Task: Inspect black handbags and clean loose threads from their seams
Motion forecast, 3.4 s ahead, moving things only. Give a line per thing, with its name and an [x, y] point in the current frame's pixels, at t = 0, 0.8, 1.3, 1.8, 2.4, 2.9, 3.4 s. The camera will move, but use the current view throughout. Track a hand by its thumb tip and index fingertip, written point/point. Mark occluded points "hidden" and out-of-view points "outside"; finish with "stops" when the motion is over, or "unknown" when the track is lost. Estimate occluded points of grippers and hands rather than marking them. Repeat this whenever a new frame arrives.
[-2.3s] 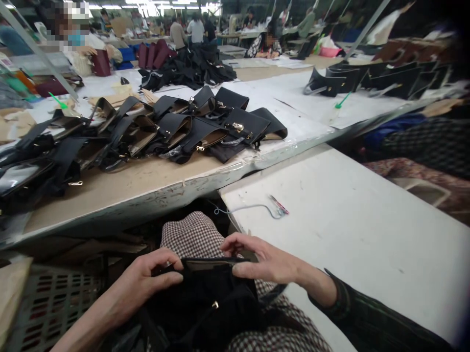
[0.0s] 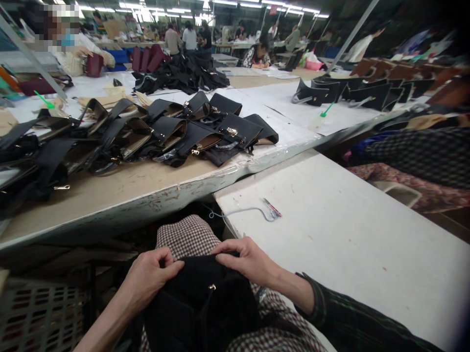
black handbag with gold zipper: [202, 303] [202, 305] [202, 309] [202, 307] [206, 303] [216, 316] [207, 304]
left hand: [182, 261]/[166, 272] [185, 262]/[190, 268] [187, 270]/[187, 278] [187, 272]/[188, 279] [192, 271]/[190, 279] [196, 269]/[193, 264] [179, 276]/[181, 273]
right hand: [220, 258]/[212, 259] [220, 258]/[213, 257] [212, 268]/[222, 275] [214, 267]/[224, 268] [236, 264]/[218, 261] [201, 276]/[200, 271] [204, 256]/[187, 260]

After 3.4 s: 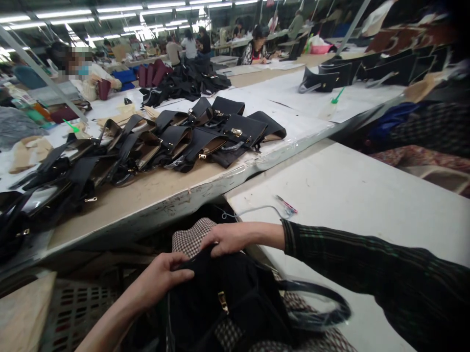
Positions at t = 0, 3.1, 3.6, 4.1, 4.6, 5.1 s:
black handbag with gold zipper: [224, 301] [198, 323] [183, 338] [181, 333] [186, 328] [191, 326]
left hand: [195, 274]/[197, 272] [176, 337]/[172, 322] [153, 339]/[152, 325] [146, 340]/[148, 342] [159, 303]/[162, 305] [158, 308]/[165, 317]
right hand: [217, 256]/[202, 260] [215, 238]/[207, 231] [179, 271]/[184, 265] [173, 269]/[178, 266] stops

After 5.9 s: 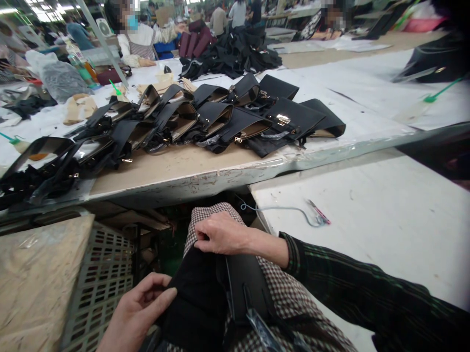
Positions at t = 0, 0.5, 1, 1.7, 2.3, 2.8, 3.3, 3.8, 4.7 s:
black handbag with gold zipper: [211, 298] [209, 299] [212, 297] [214, 296] [222, 292] [219, 289] [248, 299] [246, 288] [242, 285]
left hand: [176, 289]/[176, 287] [186, 254]/[188, 257] [193, 252]/[194, 260] [195, 248]/[198, 253] [207, 250]/[207, 246] [215, 258]/[217, 247] [198, 283]/[218, 266] [222, 257]/[225, 250] [224, 243]/[211, 249]
right hand: [199, 244]/[204, 242] [199, 245]/[204, 244] [203, 245]/[207, 244] [202, 243]/[206, 242] [200, 241]/[197, 229] [256, 303]/[245, 237] [294, 271]/[269, 246] [253, 257]/[248, 248] [238, 245]/[241, 231]

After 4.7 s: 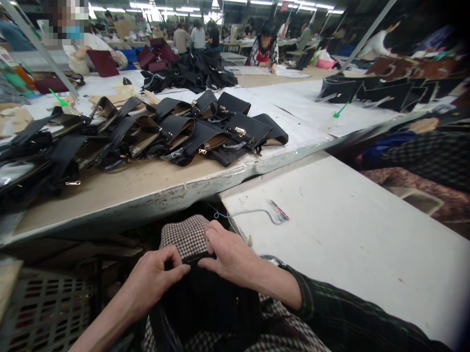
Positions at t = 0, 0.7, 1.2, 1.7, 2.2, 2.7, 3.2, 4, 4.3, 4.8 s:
black handbag with gold zipper: [207, 308] [213, 296] [215, 297] [210, 304] [212, 303] [211, 316] [214, 309] [214, 291] [216, 286] [219, 291]
left hand: [188, 265]/[175, 275] [189, 261]/[176, 271] [187, 263]/[173, 273] [188, 262]/[176, 270] [192, 260]/[177, 270] [188, 267]/[176, 268] [193, 265]/[180, 263] [187, 267]/[191, 263] [191, 267]/[195, 254] [191, 275]/[199, 253]
right hand: [204, 263]/[206, 247] [230, 260]/[225, 265] [231, 256]/[232, 268] [228, 257]/[223, 265] [228, 255]/[237, 265] [203, 264]/[215, 271] unknown

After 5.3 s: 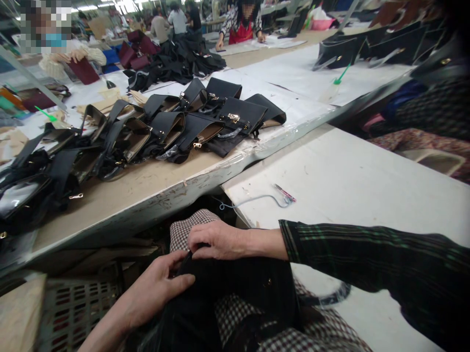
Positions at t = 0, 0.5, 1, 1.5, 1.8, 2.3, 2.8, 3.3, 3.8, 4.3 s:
black handbag with gold zipper: [224, 288] [226, 287] [224, 288] [228, 282] stops
left hand: [194, 281]/[204, 258] [196, 277]/[208, 258] [194, 279]/[206, 262] [199, 259]/[196, 267] [200, 255]/[196, 260] [207, 251]/[209, 247] [208, 251]/[210, 248] stops
right hand: [195, 258]/[195, 256] [197, 257]/[198, 255] [197, 256]/[199, 249] [207, 255]/[200, 245] [220, 249]/[211, 242] [217, 242]/[220, 247] [216, 248]/[209, 240] [215, 246]/[214, 245] stops

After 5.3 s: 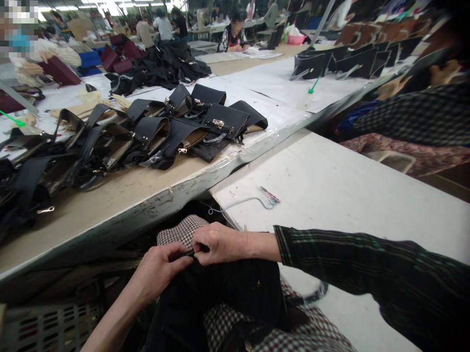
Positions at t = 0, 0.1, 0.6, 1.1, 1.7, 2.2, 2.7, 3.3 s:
black handbag with gold zipper: [214, 290] [214, 291] [214, 288] [213, 285] [223, 286] [219, 292] [216, 300] [210, 297]
left hand: [192, 259]/[193, 260] [191, 258]/[193, 260] [194, 256]/[195, 265] [194, 258]/[196, 259] [194, 250]/[191, 264] [187, 261]/[187, 278] [167, 311]/[178, 285] [158, 311]/[167, 295]
right hand: [200, 254]/[200, 254] [200, 253]/[200, 254] [201, 254]/[199, 247] [205, 252]/[202, 254] [204, 249]/[204, 255] [199, 264]/[197, 264] [201, 264]/[208, 258] [176, 275]/[169, 279]

